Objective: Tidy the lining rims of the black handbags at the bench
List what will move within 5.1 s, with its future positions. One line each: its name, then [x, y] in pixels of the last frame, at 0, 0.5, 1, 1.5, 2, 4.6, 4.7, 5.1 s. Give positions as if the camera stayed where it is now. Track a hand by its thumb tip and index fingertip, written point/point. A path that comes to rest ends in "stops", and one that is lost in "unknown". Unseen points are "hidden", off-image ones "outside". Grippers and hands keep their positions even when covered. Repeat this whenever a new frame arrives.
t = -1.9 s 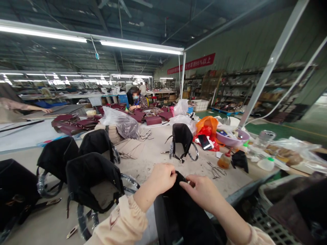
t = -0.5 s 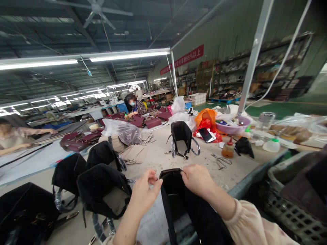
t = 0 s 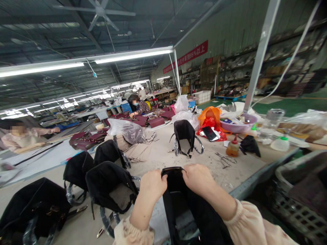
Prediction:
black handbag with plastic-wrapped handles: [187, 208] [186, 205] [186, 203] [186, 201] [186, 202] hidden [197, 206] [191, 210]
left hand: [165, 175]/[160, 179] [164, 173]/[160, 179] [162, 172]/[160, 178] [164, 171]/[161, 175] [163, 170]/[161, 174] outside/[149, 227] outside/[150, 227] outside/[154, 227]

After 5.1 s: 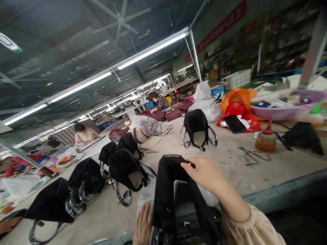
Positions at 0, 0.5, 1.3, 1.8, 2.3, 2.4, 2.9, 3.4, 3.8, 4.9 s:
black handbag with plastic-wrapped handles: [181, 197] [181, 190] [162, 208] [150, 214] [157, 196] [158, 193] [157, 195] [156, 194] stops
left hand: [152, 225]/[157, 208] [151, 204]/[149, 214] [143, 195]/[143, 175] [138, 192]/[138, 178] [144, 181]/[141, 177] [144, 178]/[140, 171] [141, 178]/[140, 180] [139, 176]/[141, 180] [138, 176]/[138, 179] [142, 177]/[139, 183]
right hand: [184, 163]/[189, 170] [184, 164]/[191, 173] [157, 171]/[163, 176] [143, 178]/[141, 170] [151, 172]/[150, 168] [152, 171]/[150, 166] [149, 174]/[147, 166] [149, 172]/[149, 169] [147, 170]/[148, 172] [147, 170]/[149, 172]

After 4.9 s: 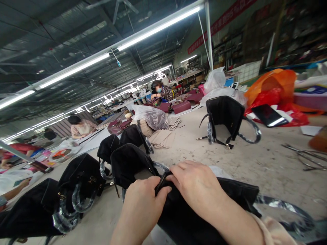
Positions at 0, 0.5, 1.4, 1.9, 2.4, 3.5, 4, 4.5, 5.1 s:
black handbag with plastic-wrapped handles: [194, 216] [192, 218] [192, 221] [192, 217] [192, 217] [192, 220] [193, 221] [192, 221] [190, 222]
left hand: [165, 187]/[161, 196] [165, 189]/[163, 193] [164, 186]/[165, 194] [161, 184]/[161, 197] [163, 183]/[159, 197] [165, 180]/[162, 190] [166, 181]/[158, 194] [165, 183]/[167, 184] [151, 183]/[157, 194]
right hand: [172, 176]/[176, 180] [173, 178]/[171, 181] [168, 182]/[168, 186] [175, 175]/[169, 170] [171, 173]/[174, 179] [176, 174]/[173, 174] [173, 176]/[170, 179] [177, 173]/[171, 173] [172, 178]/[161, 175]

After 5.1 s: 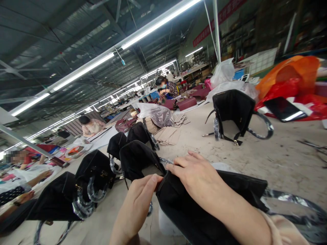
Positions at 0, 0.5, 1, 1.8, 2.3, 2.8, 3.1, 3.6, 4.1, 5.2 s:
black handbag with plastic-wrapped handles: [195, 214] [197, 213] [204, 207] [191, 220] [207, 220] [208, 214] [210, 212] [208, 211] stops
left hand: [157, 177]/[164, 187] [165, 179]/[168, 190] [159, 169]/[167, 170] [158, 179]/[161, 183] [171, 179]/[172, 188] [172, 176]/[181, 183] [173, 176]/[184, 176] [173, 177]/[180, 188] [173, 178]/[177, 183] [174, 173]/[179, 167]
right hand: [178, 173]/[167, 170] [178, 170]/[171, 172] [183, 156]/[183, 160] [183, 168]/[193, 177] [184, 174]/[177, 164] [181, 171]/[178, 172] [180, 170]/[186, 174] [178, 169]/[184, 174] [175, 169]/[181, 173] [187, 174]/[186, 171]

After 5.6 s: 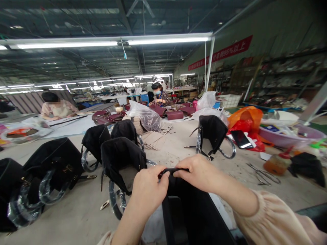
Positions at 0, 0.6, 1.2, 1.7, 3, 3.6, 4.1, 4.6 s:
black handbag with plastic-wrapped handles: [189, 210] [186, 209] [191, 209] [186, 209] [203, 215] stops
left hand: [166, 172]/[169, 173] [163, 171]/[166, 174] [166, 171]/[170, 168] [160, 170]/[163, 169] [189, 172]/[188, 175] [184, 173]/[186, 165] [186, 171]/[186, 171] [184, 169]/[185, 175]
right hand: [175, 172]/[181, 178] [173, 171]/[179, 176] [181, 171]/[184, 177] [177, 171]/[179, 174] [209, 189]/[199, 185] [204, 185]/[194, 182] [204, 183]/[196, 182] [203, 182]/[194, 182]

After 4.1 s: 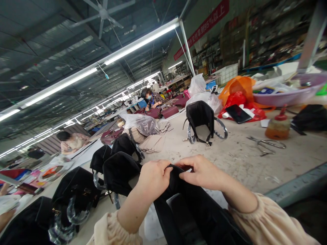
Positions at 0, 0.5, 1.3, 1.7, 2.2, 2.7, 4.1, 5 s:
black handbag with plastic-wrapped handles: [188, 206] [186, 206] [185, 206] [184, 206] [181, 209] [187, 210] [185, 208] [185, 212]
left hand: [170, 168]/[172, 168] [168, 166]/[172, 171] [165, 170]/[165, 171] [169, 168]/[172, 170] [166, 165]/[167, 170] [159, 165]/[159, 169] [160, 170]/[154, 183] [167, 166]/[166, 173]
right hand: [184, 175]/[177, 176] [183, 174]/[176, 176] [181, 175]/[170, 165] [178, 176]/[170, 171] [180, 174]/[178, 172] [182, 172]/[189, 181] [181, 174]/[188, 182] [182, 163]/[185, 170]

